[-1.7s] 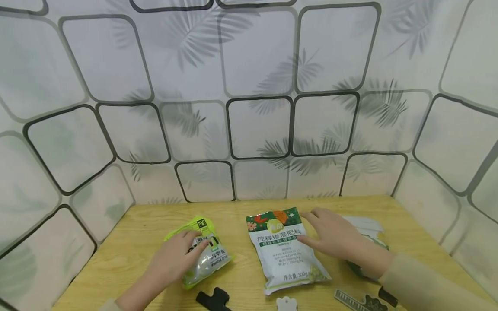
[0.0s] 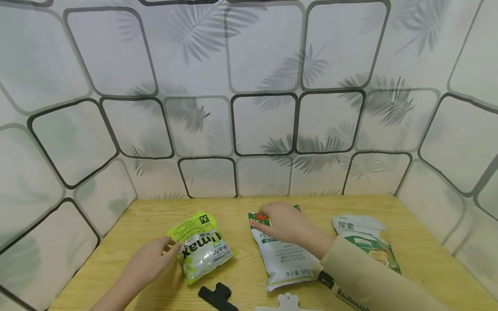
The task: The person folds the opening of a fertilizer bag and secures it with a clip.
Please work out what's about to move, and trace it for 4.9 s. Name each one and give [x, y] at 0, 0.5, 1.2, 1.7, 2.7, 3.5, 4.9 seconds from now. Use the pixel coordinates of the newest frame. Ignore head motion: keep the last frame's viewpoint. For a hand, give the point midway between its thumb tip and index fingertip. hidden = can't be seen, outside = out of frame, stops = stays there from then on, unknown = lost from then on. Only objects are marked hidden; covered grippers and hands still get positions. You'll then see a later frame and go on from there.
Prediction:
left hand: [181, 244] [178, 245] [175, 250] [179, 251] [183, 256] [183, 256] [184, 250]
right hand: [256, 221] [243, 220] [230, 226] [224, 234] [220, 239] stops

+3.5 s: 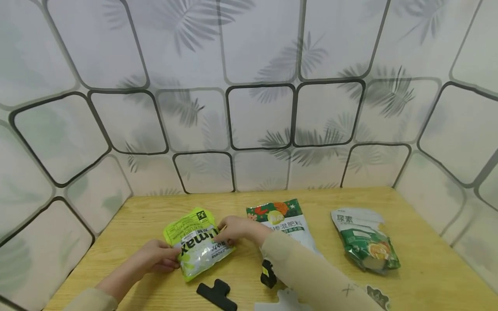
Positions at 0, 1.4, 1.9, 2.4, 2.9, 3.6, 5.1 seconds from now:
lime green Umax fertilizer bag: [198, 244] [199, 242] [200, 241] [199, 237] [198, 236] [198, 230] [198, 224]
left hand: [181, 254] [182, 247] [181, 247] [180, 244] [179, 243] [179, 237] [180, 232]
right hand: [217, 235] [219, 234] [219, 232] [219, 230] [219, 230] [219, 228] [223, 225]

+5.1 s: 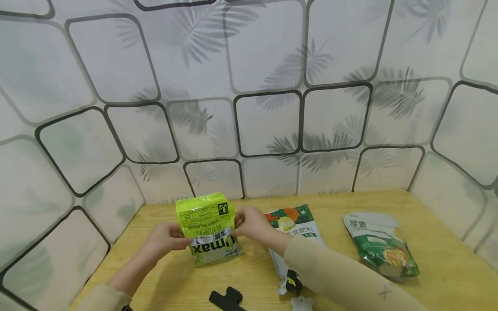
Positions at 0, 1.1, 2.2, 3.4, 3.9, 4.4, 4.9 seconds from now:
left hand: [192, 238] [192, 238] [193, 229] [192, 223] [190, 221] [187, 227] [189, 226]
right hand: [233, 231] [231, 227] [228, 217] [231, 216] [226, 215] [228, 219] [228, 219]

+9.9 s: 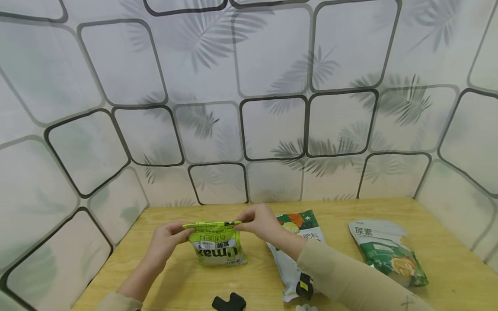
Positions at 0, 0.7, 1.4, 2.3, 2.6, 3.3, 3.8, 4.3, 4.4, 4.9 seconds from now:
right hand: [234, 226] [234, 227] [235, 227] [243, 226] [245, 230] [244, 243] [243, 253] [241, 269] [240, 272] [236, 281]

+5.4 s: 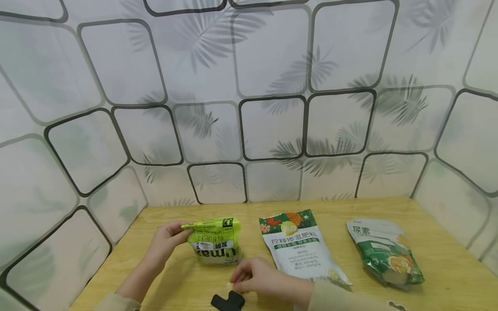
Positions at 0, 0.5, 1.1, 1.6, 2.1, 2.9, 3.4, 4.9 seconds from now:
black plastic bag clip: [229, 303] [229, 303] [229, 303] [228, 304] [228, 303] [228, 299] [231, 297] [237, 286]
right hand: [233, 286] [231, 288] [230, 294] [230, 296] [232, 298] [231, 291] [231, 286] [228, 276]

